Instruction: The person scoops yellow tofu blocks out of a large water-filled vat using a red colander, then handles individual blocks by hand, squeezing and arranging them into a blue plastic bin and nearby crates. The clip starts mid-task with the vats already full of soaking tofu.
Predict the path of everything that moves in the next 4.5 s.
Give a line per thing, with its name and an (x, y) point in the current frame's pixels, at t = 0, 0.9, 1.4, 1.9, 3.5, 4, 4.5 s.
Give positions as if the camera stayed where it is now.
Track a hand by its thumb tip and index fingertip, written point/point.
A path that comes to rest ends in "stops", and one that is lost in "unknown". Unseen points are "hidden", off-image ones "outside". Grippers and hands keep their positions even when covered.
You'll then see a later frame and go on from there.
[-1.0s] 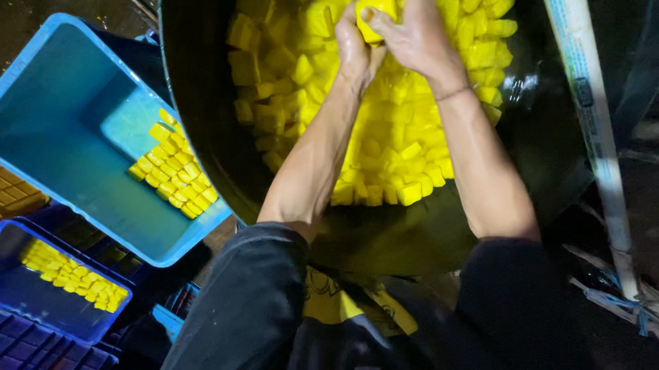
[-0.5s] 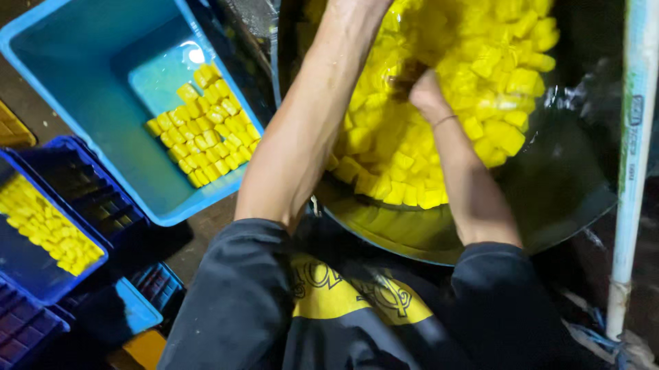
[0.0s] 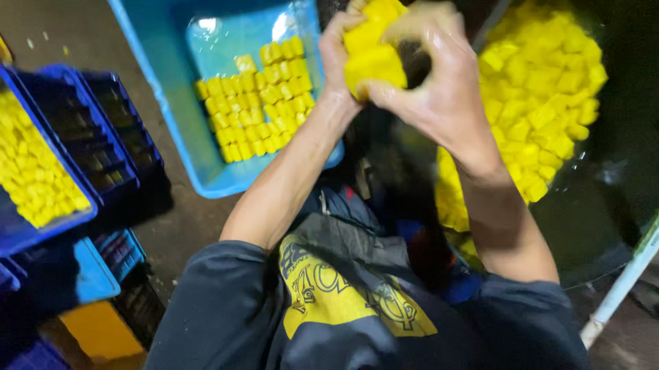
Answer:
handful of yellow tofu blocks: (374, 49) (217, 61) (221, 67) hidden hidden hidden hidden
handful of yellow tofu blocks: hidden hidden hidden hidden (525, 103) (462, 73) (386, 35)
left hand: (353, 14)/(376, 2) (285, 96)/(272, 90) (244, 59)/(210, 36) (483, 174)/(486, 167) (520, 65)/(535, 75) unknown
right hand: (370, 92)/(403, 26) (173, 64)/(186, 26) (242, 63)/(241, 40) (481, 181)/(488, 178) (537, 94)/(543, 78) (466, 67)/(478, 53) (438, 105)/(458, 65)

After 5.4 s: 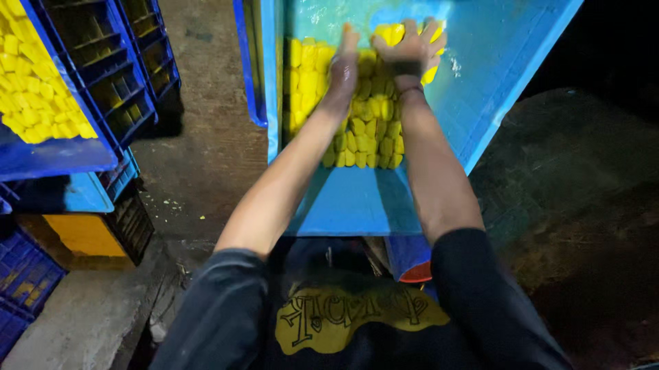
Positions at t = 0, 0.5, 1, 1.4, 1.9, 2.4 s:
left hand: (356, 7)/(360, 7) outside (540, 280)/(545, 273) (462, 228)/(461, 222) (573, 219)/(571, 209) (648, 229)/(646, 212)

